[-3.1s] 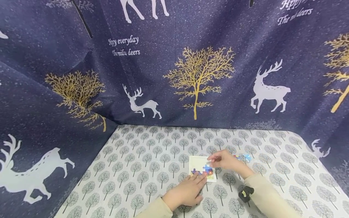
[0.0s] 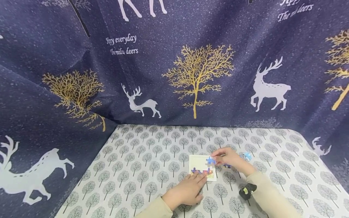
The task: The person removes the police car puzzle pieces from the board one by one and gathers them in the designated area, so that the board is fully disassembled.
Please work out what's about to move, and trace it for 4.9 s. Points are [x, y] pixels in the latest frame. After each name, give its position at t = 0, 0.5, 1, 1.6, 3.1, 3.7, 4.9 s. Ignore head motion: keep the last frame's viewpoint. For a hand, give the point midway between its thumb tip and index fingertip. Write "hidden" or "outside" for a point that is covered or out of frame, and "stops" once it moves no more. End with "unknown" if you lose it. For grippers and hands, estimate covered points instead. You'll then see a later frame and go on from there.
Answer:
blue puzzle piece: [211, 161] [234, 159] [248, 164] [249, 166] stops
right hand: [212, 158] [235, 156] [251, 164] [254, 166] [209, 161] [195, 169] [194, 169]

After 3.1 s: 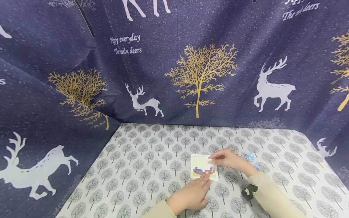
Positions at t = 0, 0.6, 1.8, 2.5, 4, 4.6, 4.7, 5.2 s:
purple and yellow corner puzzle piece: [197, 172] [197, 172] [196, 171] [212, 160] [232, 176] stops
right hand: [211, 161] [197, 168] [196, 169] [212, 156] [232, 174] [226, 166] [222, 165] [206, 166]

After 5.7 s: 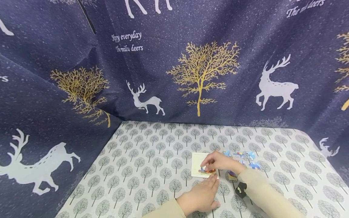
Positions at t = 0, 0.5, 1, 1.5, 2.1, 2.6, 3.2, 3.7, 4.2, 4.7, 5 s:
purple and red edge puzzle piece: [205, 171] [205, 171] [205, 171] [209, 166] [225, 162] [241, 165] [248, 177] stops
right hand: [203, 169] [203, 170] [203, 170] [207, 164] [225, 159] [243, 162] [250, 175] [249, 177] [249, 177] [233, 167] [219, 165]

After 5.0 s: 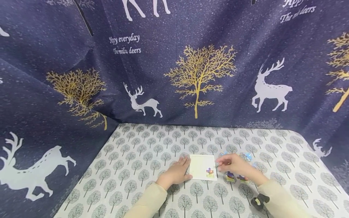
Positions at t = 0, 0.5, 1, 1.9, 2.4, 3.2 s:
purple, orange and yellow corner puzzle piece: [210, 173] [210, 173] [209, 173] [216, 167] [243, 166] [258, 177]
right hand: [217, 167] [210, 173] [210, 174] [217, 165] [244, 164] [259, 175]

